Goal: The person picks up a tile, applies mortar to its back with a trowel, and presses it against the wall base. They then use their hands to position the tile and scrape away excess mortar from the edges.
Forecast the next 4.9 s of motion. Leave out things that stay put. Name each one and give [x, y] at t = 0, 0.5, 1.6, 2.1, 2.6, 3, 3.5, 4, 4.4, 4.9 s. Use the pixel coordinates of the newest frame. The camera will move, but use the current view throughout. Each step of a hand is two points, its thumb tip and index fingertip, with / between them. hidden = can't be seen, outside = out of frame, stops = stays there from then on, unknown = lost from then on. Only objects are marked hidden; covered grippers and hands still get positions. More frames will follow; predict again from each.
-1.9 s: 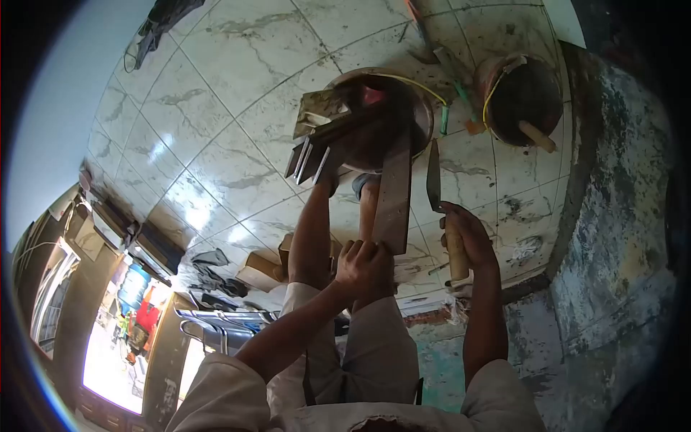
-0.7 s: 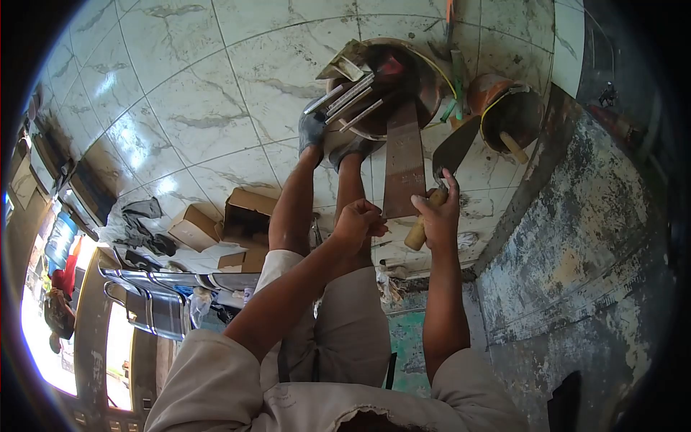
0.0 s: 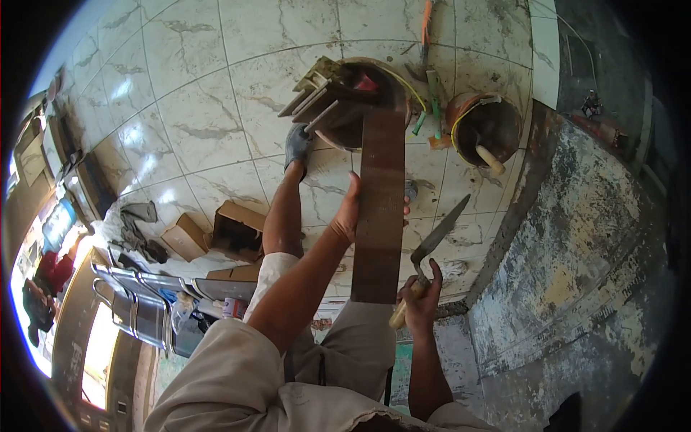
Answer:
long white marble-pattern tile with brown back: [379, 205] [400, 171] [360, 133] [465, 175] [546, 219] [530, 196] [528, 152] [532, 142] stops
steel trowel with wooden handle: [421, 259] [440, 268] hidden [359, 156] stops
orange mortar bucket with yellow handle: [485, 130] [485, 130] [485, 130] [485, 130] [485, 130] [478, 125] [466, 107] [497, 125] stops
left hand: [351, 171]/[399, 183] [372, 148]/[419, 141] [397, 156]/[330, 131] [487, 198]/[442, 171] [549, 229]/[529, 208] [462, 123]/[450, 122] [475, 88]/[463, 83] [532, 171]/[525, 162] [543, 125]/[535, 107] [545, 125]/[543, 111]
right hand: [401, 290]/[428, 262] [442, 297]/[449, 282] [361, 160]/[374, 145] [468, 262]/[467, 238] [535, 266]/[532, 264] [530, 236]/[528, 234] [522, 183]/[522, 181] [525, 170]/[525, 170] [527, 174]/[529, 175] [522, 178]/[519, 176]

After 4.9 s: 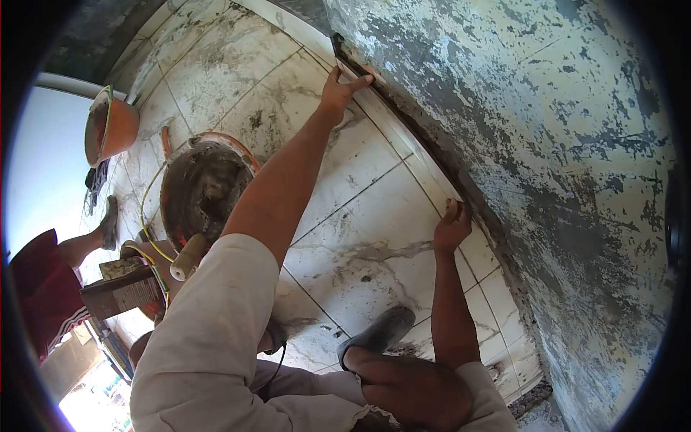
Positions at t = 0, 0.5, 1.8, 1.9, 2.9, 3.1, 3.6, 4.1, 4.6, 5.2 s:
left hand: [369, 76]/[354, 66] [371, 78]/[344, 69] [368, 76]/[340, 68] [369, 76]/[341, 69] [381, 91]/[357, 86] [381, 91]/[355, 85] [382, 91]/[356, 84] [382, 91]/[364, 94] [381, 85]/[375, 93] [356, 70]/[352, 86]

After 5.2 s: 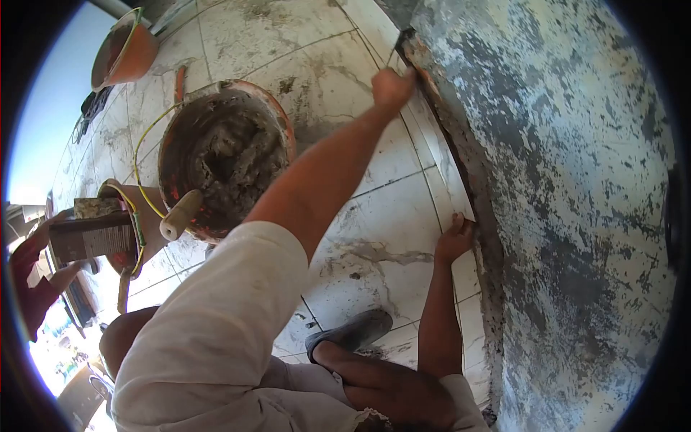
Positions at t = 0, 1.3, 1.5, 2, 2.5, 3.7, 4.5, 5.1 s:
long white marble-pattern tile with brown back: [434, 132] [434, 134] [439, 154] hidden hidden [438, 136] [423, 126] [428, 130]
left hand: [409, 70]/[398, 84] [399, 102]/[396, 109] [404, 228]/[402, 211] unknown
right hand: [462, 216]/[457, 218] [461, 212]/[457, 212] [461, 220]/[473, 220] unknown

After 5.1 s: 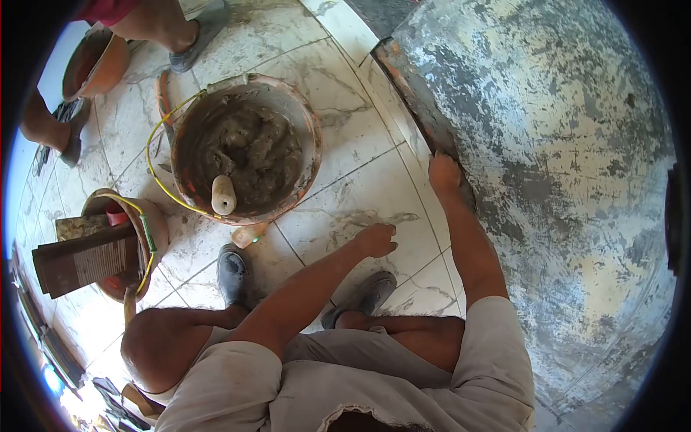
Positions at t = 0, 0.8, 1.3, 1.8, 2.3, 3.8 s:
long white marble-pattern tile with brown back: [399, 113] [395, 121] [394, 176] [402, 151] [398, 112] [401, 115]
left hand: [394, 246]/[391, 234] [379, 229]/[375, 220] [381, 190]/[355, 178] [402, 161]/[376, 147] [414, 121]/[386, 112] [409, 113]/[389, 107]
right hand: [431, 158]/[438, 160] [427, 170]/[426, 164] [429, 234]/[428, 223] [435, 205]/[435, 194] [429, 168]/[431, 156] [429, 159]/[431, 152]

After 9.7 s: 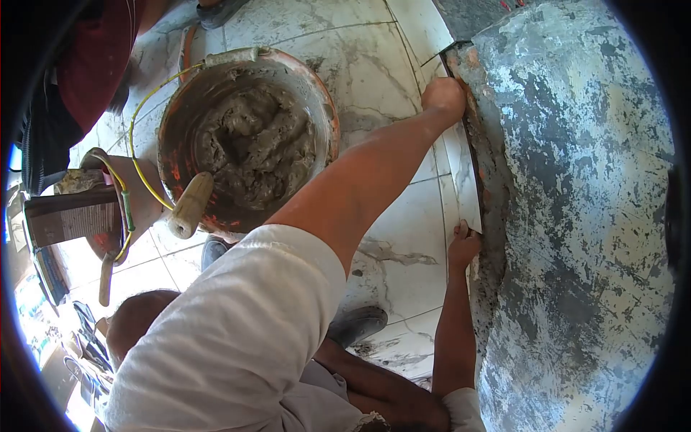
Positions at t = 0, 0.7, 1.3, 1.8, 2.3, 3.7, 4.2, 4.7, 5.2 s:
left hand: [464, 85]/[451, 94] [463, 90]/[452, 95] [463, 85]/[452, 96] [464, 90]/[451, 96] [458, 97]/[451, 99] [404, 213]/[395, 196] [385, 234]/[378, 214] stops

